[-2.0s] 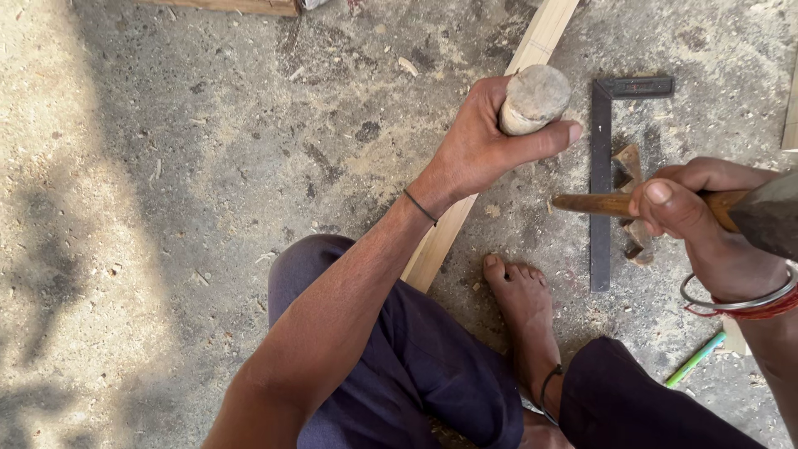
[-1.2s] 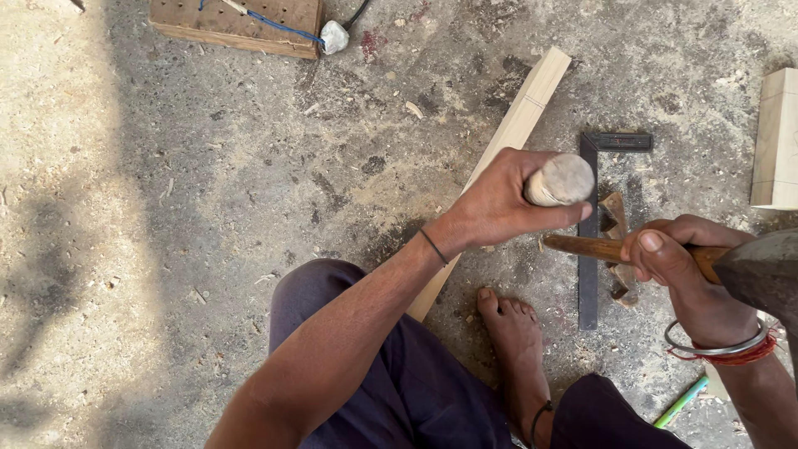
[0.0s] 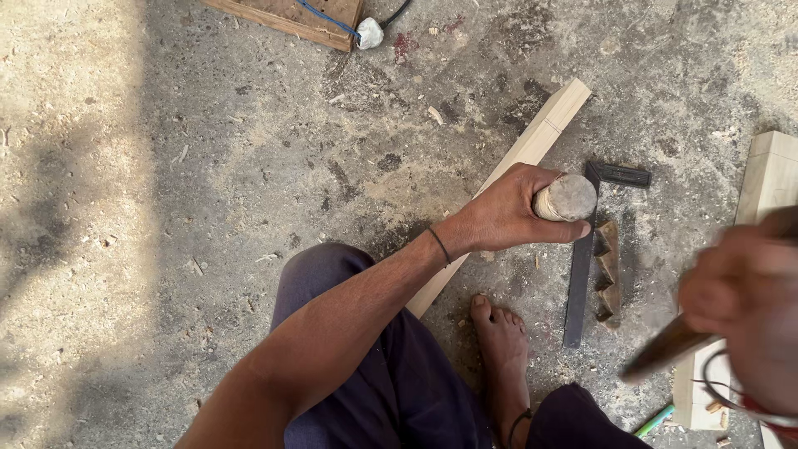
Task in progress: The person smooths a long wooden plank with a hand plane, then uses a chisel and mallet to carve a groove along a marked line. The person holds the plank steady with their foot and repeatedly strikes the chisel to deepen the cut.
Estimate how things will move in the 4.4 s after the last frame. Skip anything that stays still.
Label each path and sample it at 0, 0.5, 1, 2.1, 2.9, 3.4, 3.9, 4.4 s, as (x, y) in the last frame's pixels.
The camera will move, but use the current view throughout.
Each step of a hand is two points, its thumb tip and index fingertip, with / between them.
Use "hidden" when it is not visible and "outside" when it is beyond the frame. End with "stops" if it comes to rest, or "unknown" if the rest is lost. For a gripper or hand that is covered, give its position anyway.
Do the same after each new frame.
chisel with round wooden handle: (565, 200) (557, 185) (441, 203) (485, 191) (488, 200) (517, 224) (507, 229) (500, 230)
iron-headed hammer with wooden handle: (698, 324) (682, 328) (673, 312) (617, 313) (635, 318) (647, 318) (600, 270) (616, 264)
left hand: (581, 238)/(574, 223) (589, 215)/(580, 198) (493, 210)/(475, 183) (518, 224)/(515, 209) (525, 235)/(516, 228) (546, 259)/(540, 245) (537, 262)/(543, 234) (528, 258)/(535, 235)
right hand: (679, 261)/(680, 298) (643, 290)/(650, 326) (613, 265)/(617, 296) (609, 282)/(616, 330) (614, 289)/(616, 303) (613, 297)/(611, 315) (619, 285)/(583, 272) (577, 289)/(584, 299)

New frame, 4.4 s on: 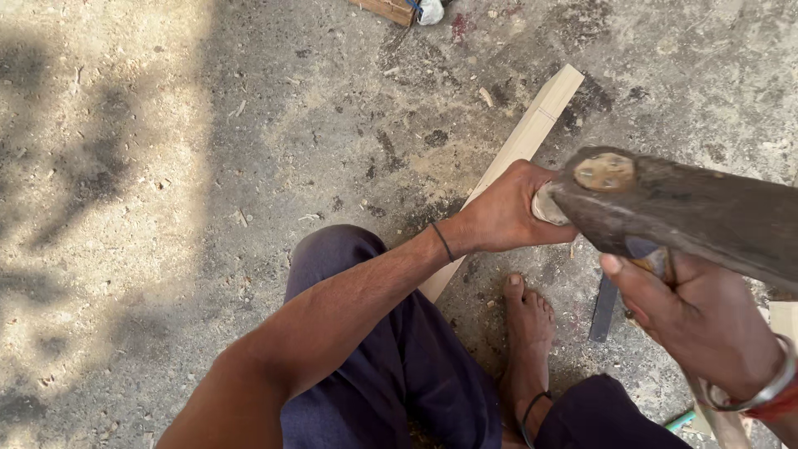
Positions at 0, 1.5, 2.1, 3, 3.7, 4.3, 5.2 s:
chisel with round wooden handle: (549, 205) (539, 156) (580, 183) (543, 196) (555, 152) (570, 168) (556, 195)
iron-headed hammer with wooden handle: (661, 249) (679, 285) (676, 285) (675, 252) (673, 294) (674, 294) (727, 228)
left hand: (576, 232)/(583, 212) (577, 186)/(560, 190) (604, 210)/(596, 194) (570, 220)/(565, 207) (587, 188)/(575, 186) (601, 201)/(593, 184) (578, 223)/(571, 212)
right hand: (618, 271)/(623, 283) (666, 251)/(663, 285) (662, 261)/(657, 289) (638, 255)/(650, 288) (664, 265)/(658, 291) (659, 276)/(652, 298) (602, 266)/(585, 266)

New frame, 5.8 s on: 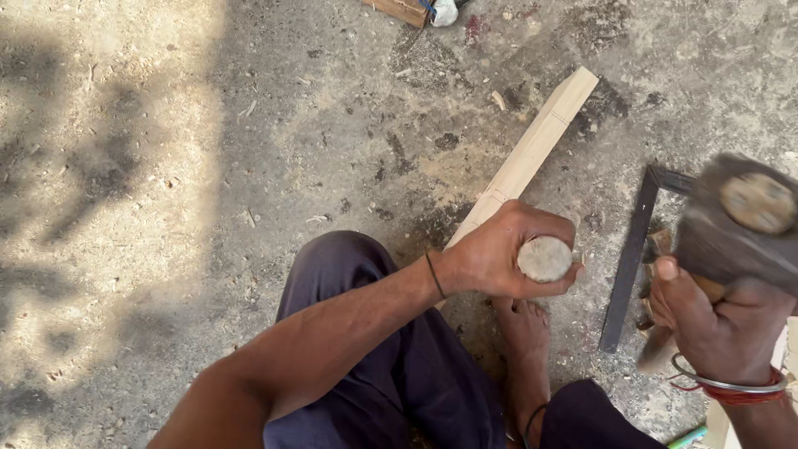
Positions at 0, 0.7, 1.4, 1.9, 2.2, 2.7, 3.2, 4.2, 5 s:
chisel with round wooden handle: (545, 258) (569, 123) (581, 147) (582, 190) (585, 191) (585, 194) (587, 189) (598, 150) (590, 194)
iron-headed hammer with wooden handle: (717, 262) (708, 326) (700, 311) (699, 302) (707, 305) (737, 214) (709, 302) (693, 315) (716, 322)
left hand: (595, 266)/(583, 254) (607, 155)/(596, 151) (612, 173)/(599, 165) (610, 230)/(606, 212) (610, 221)/(608, 201) (606, 222)/(607, 204) (607, 206)/(602, 189) (628, 178)/(615, 141) (616, 221)/(613, 201)
right hand: (661, 266)/(661, 284) (707, 296)/(693, 321) (693, 282)/(683, 308) (698, 277)/(691, 306) (502, 284)/(517, 305) (497, 297)/(507, 293) (665, 269)/(677, 313) (671, 290)/(669, 310) (603, 278)/(616, 289)

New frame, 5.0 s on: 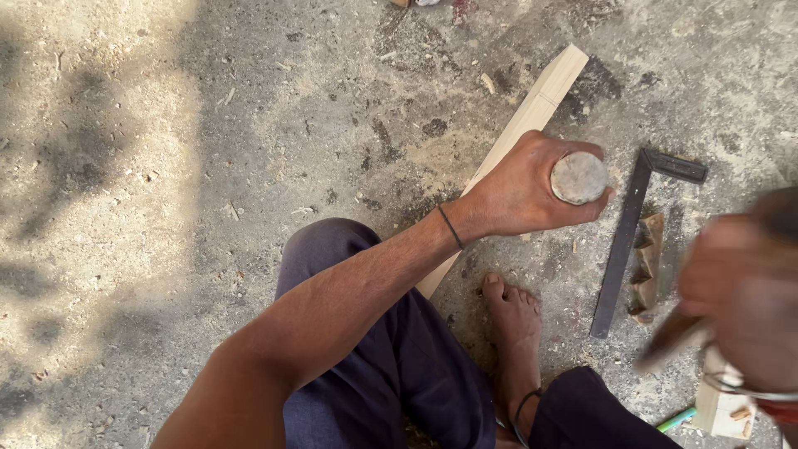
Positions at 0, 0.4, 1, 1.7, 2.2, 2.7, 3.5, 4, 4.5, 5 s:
chisel with round wooden handle: (579, 178) (573, 181) (598, 88) (597, 92) (544, 238) (560, 125) (579, 151) (574, 201) (575, 216) (520, 276)
iron-headed hammer with wooden handle: (704, 306) (756, 244) (681, 281) (702, 297) (717, 323) (688, 311) (682, 304) (697, 326) (736, 353) (660, 254)
left hand: (605, 206)/(602, 185) (597, 208)/(593, 185) (628, 123)/(622, 114) (605, 125)/(594, 112) (609, 235)/(588, 232) (600, 157)/(586, 154) (617, 181)/(603, 168) (605, 220)/(604, 177) (594, 257)/(581, 240) (554, 299)/(551, 280)
right hand: (593, 263)/(606, 274) (485, 278)/(496, 275) (640, 258)/(641, 283) (659, 254)/(650, 290) (676, 277)/(666, 302) (676, 271)/(668, 300) (670, 280)/(663, 302) (491, 274)/(500, 285) (489, 280)/(501, 277) (609, 264)/(617, 285)

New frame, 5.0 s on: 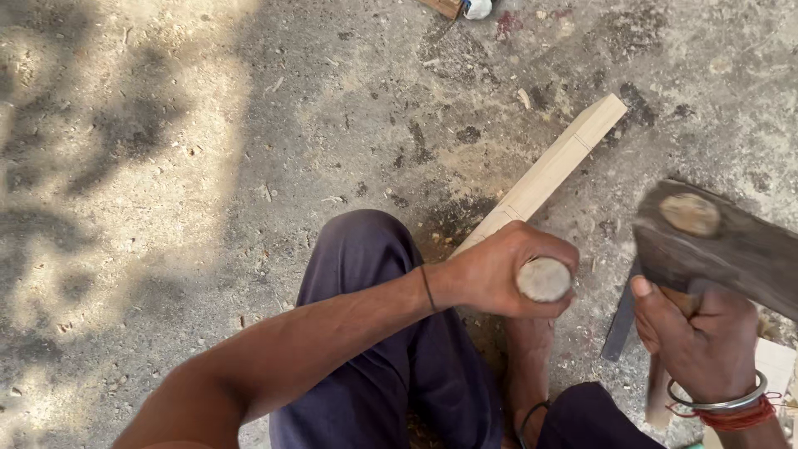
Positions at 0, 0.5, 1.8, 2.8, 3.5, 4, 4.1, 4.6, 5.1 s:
chisel with round wooden handle: (544, 279) (646, 171) (622, 180) (611, 167) (612, 209) (603, 216) (604, 216) (592, 219) (625, 150)
iron-headed hammer with wooden handle: (683, 274) (726, 337) (719, 351) (723, 346) (723, 332) (769, 298) (745, 315) (744, 295) (709, 328)
left hand: (576, 305)/(574, 287) (651, 166)/(624, 167) (655, 208)/(642, 165) (657, 205)/(636, 196) (633, 235)/(630, 221) (625, 246)/(626, 224) (624, 244)/(619, 228) (617, 243)/(607, 229) (657, 184)/(632, 194)
right hand: (631, 280)/(636, 302) (672, 293)/(667, 322) (689, 307)/(675, 324) (677, 304)/(670, 332) (505, 286)/(516, 286) (500, 297)/(507, 283) (519, 297)/(528, 289) (505, 294)/(510, 276) (664, 296)/(661, 323)

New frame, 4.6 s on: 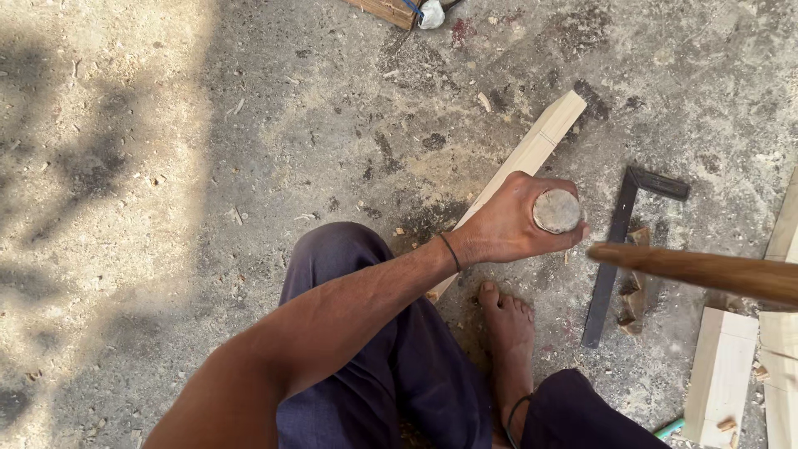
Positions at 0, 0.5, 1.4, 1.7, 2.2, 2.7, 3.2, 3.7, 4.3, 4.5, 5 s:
chisel with round wooden handle: (556, 212) (579, 144) (572, 158) (573, 158) (589, 182) (580, 193) (570, 205) (567, 207) (509, 273) (598, 124) (576, 145)
iron-headed hammer with wooden handle: (704, 271) (672, 307) (686, 304) (685, 306) (684, 303) (689, 319) (714, 363) (732, 248) (675, 274) (679, 302) (704, 315)
left hand: (581, 233)/(572, 221) (611, 175)/(590, 186) (604, 179)/(590, 164) (603, 180)/(591, 167) (625, 203)/(613, 172) (611, 217)/(597, 205) (603, 236)/(593, 220) (592, 237)/(582, 220) (569, 285)/(553, 276) (606, 148)/(589, 160) (615, 171)/(597, 171)
right hand: (485, 291)/(489, 273) (629, 280)/(628, 307) (666, 269)/(661, 306) (655, 268)/(654, 305) (646, 272)/(643, 300) (496, 284)/(501, 304) (487, 293)/(493, 288) (620, 270)/(620, 279) (614, 275)/(617, 290) (634, 269)/(633, 294) (670, 279)/(664, 309)

